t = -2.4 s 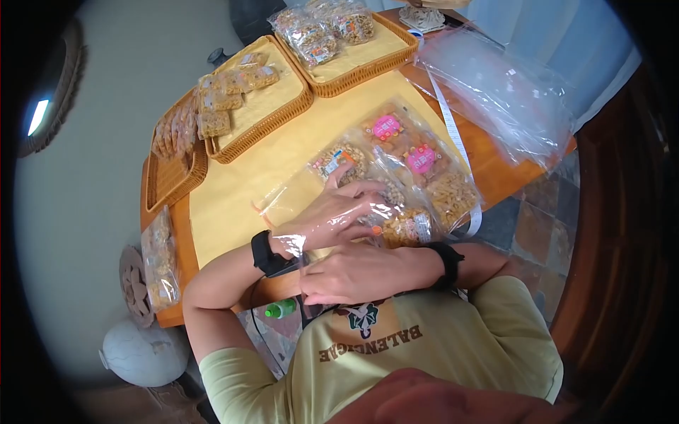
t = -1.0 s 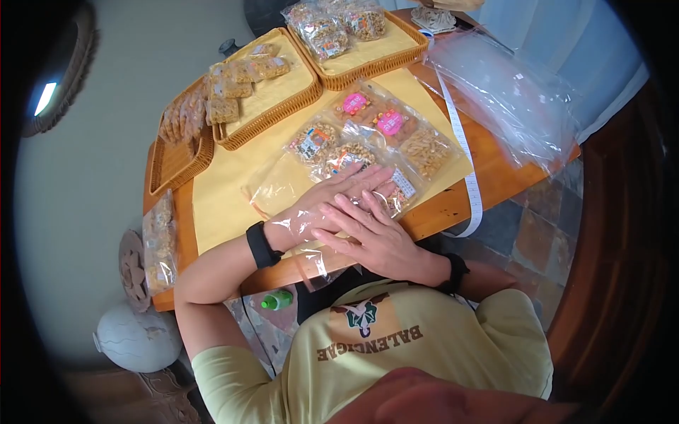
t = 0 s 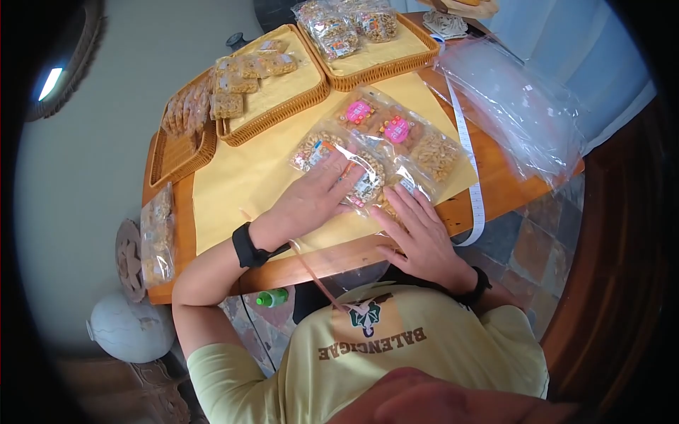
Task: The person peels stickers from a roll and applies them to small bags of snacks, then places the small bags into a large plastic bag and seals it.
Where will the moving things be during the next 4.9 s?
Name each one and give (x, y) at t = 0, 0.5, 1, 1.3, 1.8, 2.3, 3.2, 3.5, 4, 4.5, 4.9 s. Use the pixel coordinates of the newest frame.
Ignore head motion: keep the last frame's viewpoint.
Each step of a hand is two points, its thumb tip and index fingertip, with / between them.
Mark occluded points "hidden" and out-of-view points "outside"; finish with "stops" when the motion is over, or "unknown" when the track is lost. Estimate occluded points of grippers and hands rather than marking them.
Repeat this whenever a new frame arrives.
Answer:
large clear plastic bag of snack packets: (369, 170) (366, 170) (369, 180) (379, 179) (380, 181) (393, 173) (390, 173) (397, 163) (394, 154) (319, 180) (325, 180)
left hand: (344, 211)/(362, 167) (328, 228)/(345, 191) (259, 224)/(278, 193) (278, 216)/(306, 197) (290, 229)/(296, 223) (314, 172)/(311, 189) (299, 207)/(335, 184) (313, 208)/(337, 184) (288, 180)/(283, 154) (229, 155)/(224, 138) (254, 155)/(247, 139)
right hand: (385, 248)/(376, 208) (387, 242)/(371, 216) (403, 256)/(382, 232) (411, 260)/(398, 240) (436, 255)/(431, 254) (458, 212)/(466, 232) (457, 242)/(434, 209) (448, 229)/(435, 197) (474, 192)/(483, 161) (369, 135)/(370, 120) (379, 124)/(385, 95)

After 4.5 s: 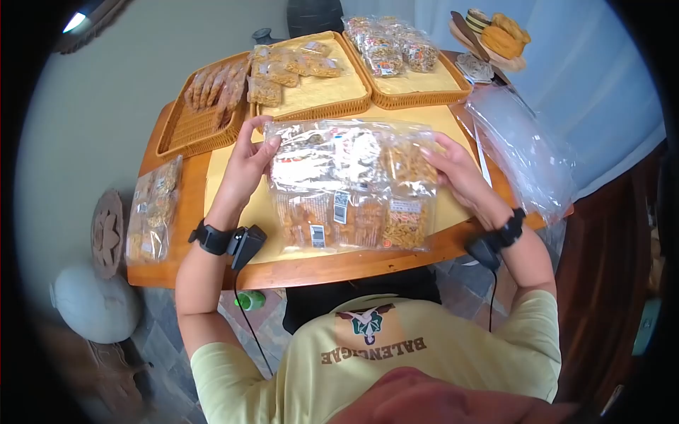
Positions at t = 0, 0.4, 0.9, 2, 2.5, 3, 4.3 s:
long white sticker strip: (484, 164) (484, 164) (484, 164) (465, 235) (460, 251) (447, 250) (472, 221)
small white sticker: hidden hidden hidden hidden hidden (423, 273) (377, 236)
left hand: (281, 138)/(274, 120) (289, 147)/(283, 130) (377, 241)/(384, 233) (419, 274)/(423, 269) (416, 268)/(420, 266) (418, 270)/(420, 265) (355, 273)/(358, 256)
right hand: (422, 152)/(417, 140) (419, 145)/(427, 121) (474, 275)/(471, 262) (486, 221)/(480, 212) (472, 253)/(467, 258) (434, 275)/(439, 264) (387, 234)/(389, 227)

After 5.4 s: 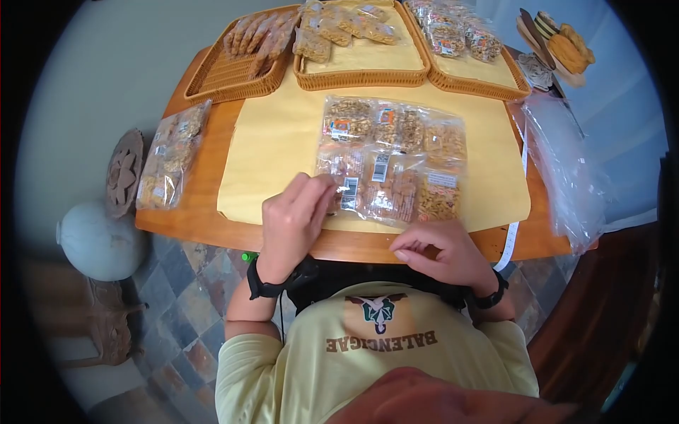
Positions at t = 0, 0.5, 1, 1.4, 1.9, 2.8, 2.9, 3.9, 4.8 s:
large clear plastic bag of snack packets: (393, 159) (393, 159) (393, 159) (393, 159) (393, 159) (393, 159) (393, 159) (392, 148) (399, 142)
small white sticker: hidden (343, 192) (344, 189) (349, 182) (351, 177) (354, 169) (362, 172) (364, 176) (324, 86)
left hand: (329, 190)/(329, 187) (336, 197)/(335, 193) (334, 197)/(333, 192) (339, 183)/(342, 171) (337, 192)/(347, 178) (348, 175)/(350, 161) (353, 174)/(356, 161) (355, 169)/(364, 161) (331, 117)/(335, 82)
right hand: (401, 255)/(399, 247) (401, 259)/(398, 254) (387, 262)/(385, 259) (396, 259)/(393, 254) (393, 252)/(391, 248) (397, 248)/(395, 245) (401, 244)/(399, 241) (441, 197)/(440, 186) (470, 170)/(481, 149)

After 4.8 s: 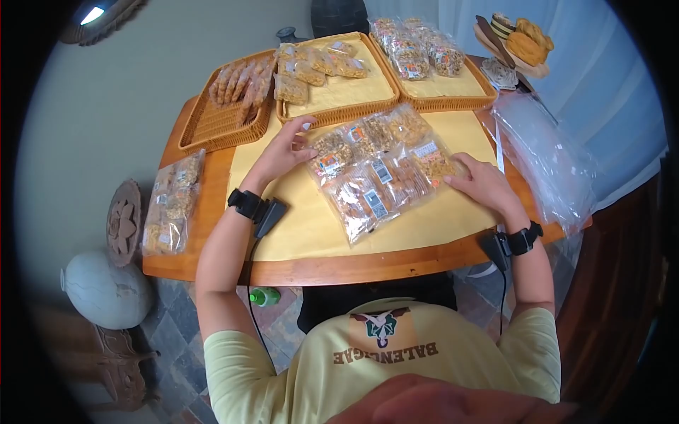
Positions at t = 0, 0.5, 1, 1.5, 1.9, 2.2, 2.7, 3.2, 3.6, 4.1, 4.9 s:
large clear plastic bag of snack packets: (382, 167) (373, 179) stops
small white sticker: (306, 126) (295, 148) (363, 222) (363, 219) stops
red and grey stamp: hidden hidden hidden hidden hidden hidden hidden (436, 104) (435, 104) (429, 100) (360, 162)
small grey stamp cap: hidden hidden hidden hidden hidden hidden hidden (425, 106) (426, 106) (424, 101) (344, 156)
left hand: (316, 154)/(315, 121) (297, 167)/(295, 138) (357, 220)/(375, 196) (365, 219)/(389, 201) (353, 206)/(358, 186) (334, 180)/(336, 163) (308, 155)/(309, 153) (311, 161)/(311, 160) (313, 162)/(312, 160) (313, 162)/(313, 159) (335, 173)/(333, 142)
right hand: (449, 180)/(457, 159) (447, 192)/(458, 177) (393, 251)/(380, 220) (386, 253)/(372, 224) (385, 250)/(372, 222) (424, 222)/(420, 195) (508, 100)/(505, 95) (496, 83)/(494, 82) (442, 87)/(436, 83) (434, 100)/(431, 93) (354, 152)/(358, 169)

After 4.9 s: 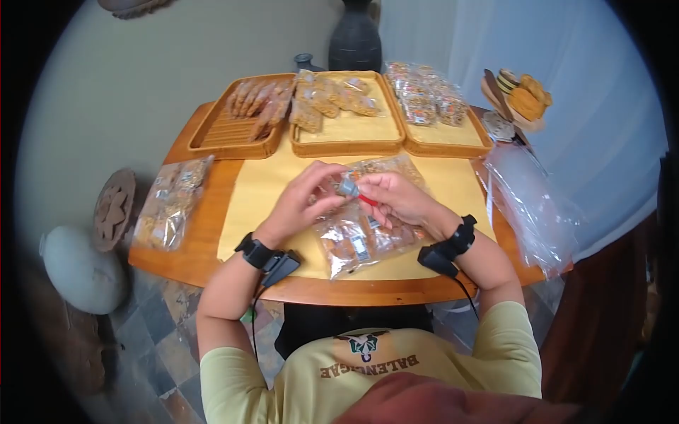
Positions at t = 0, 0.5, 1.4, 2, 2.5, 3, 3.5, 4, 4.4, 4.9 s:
red and grey stamp: (361, 195) (356, 195) (374, 229) (371, 239) (370, 240) (368, 242) (377, 221) (386, 198) (393, 178) (375, 212)
small grey stamp cap: (346, 188) (337, 199) (339, 189) (340, 193) (338, 191) (335, 188) (333, 189) (330, 185) (327, 172) (337, 186)
left hand: (342, 201)/(345, 173) (345, 203)/(338, 186) (336, 187)/(330, 195) (340, 196)/(332, 199) (338, 193)/(330, 196) (335, 190)/(328, 191) (335, 190)/(328, 191) (336, 190)/(329, 191) (330, 179)/(329, 175) (338, 193)/(336, 185)
right hand: (362, 184)/(362, 200) (354, 192)/(346, 189) (360, 234)/(360, 225) (355, 248)/(361, 240) (356, 245)/(362, 237) (355, 247)/(360, 239) (356, 251)/(366, 237) (348, 253)/(356, 240) (384, 186)/(380, 184) (368, 218)/(366, 215)

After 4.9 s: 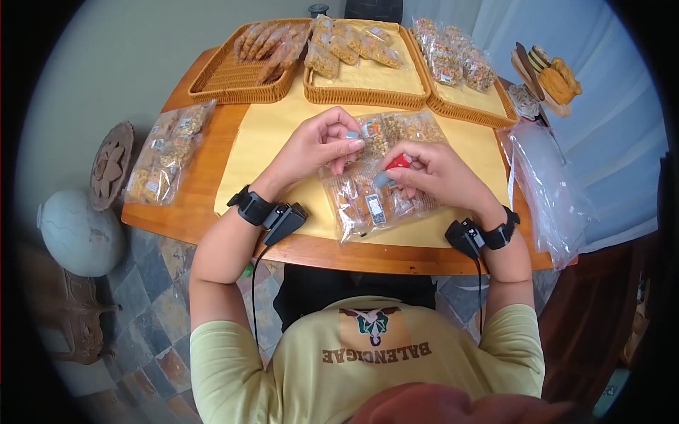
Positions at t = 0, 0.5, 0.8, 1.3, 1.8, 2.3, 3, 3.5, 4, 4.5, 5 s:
large clear plastic bag of snack packets: (390, 173) (390, 173) (390, 173) (390, 173) (390, 173) (390, 173) (391, 168) (387, 172) (337, 161) (159, 141) (170, 144)
red and grey stamp: (393, 170) (393, 131) (388, 138) (395, 153) (535, 111) (519, 104) hidden hidden hidden hidden hidden
small grey stamp cap: (352, 137) (360, 138) (360, 136) (369, 155) hidden hidden hidden hidden hidden hidden hidden
left hand: (359, 143)/(357, 134) (366, 147)/(362, 131) (363, 147)/(357, 129) (382, 184)/(385, 135) (347, 140)/(353, 127) (312, 102)/(316, 103) (333, 135)/(309, 141) (336, 158)/(325, 163) (269, 156)/(264, 151) (113, 127)/(110, 117) (139, 124)/(140, 115)
right hand: (391, 175)/(389, 171) (397, 131)/(387, 125) (388, 141)/(380, 131) (398, 154)/(382, 148) (527, 109)/(529, 116) (513, 104)/(519, 103) (478, 145)/(476, 148) (434, 151)/(440, 160) (397, 150)/(391, 143) (190, 119)/(193, 118) (181, 131)/(188, 134)

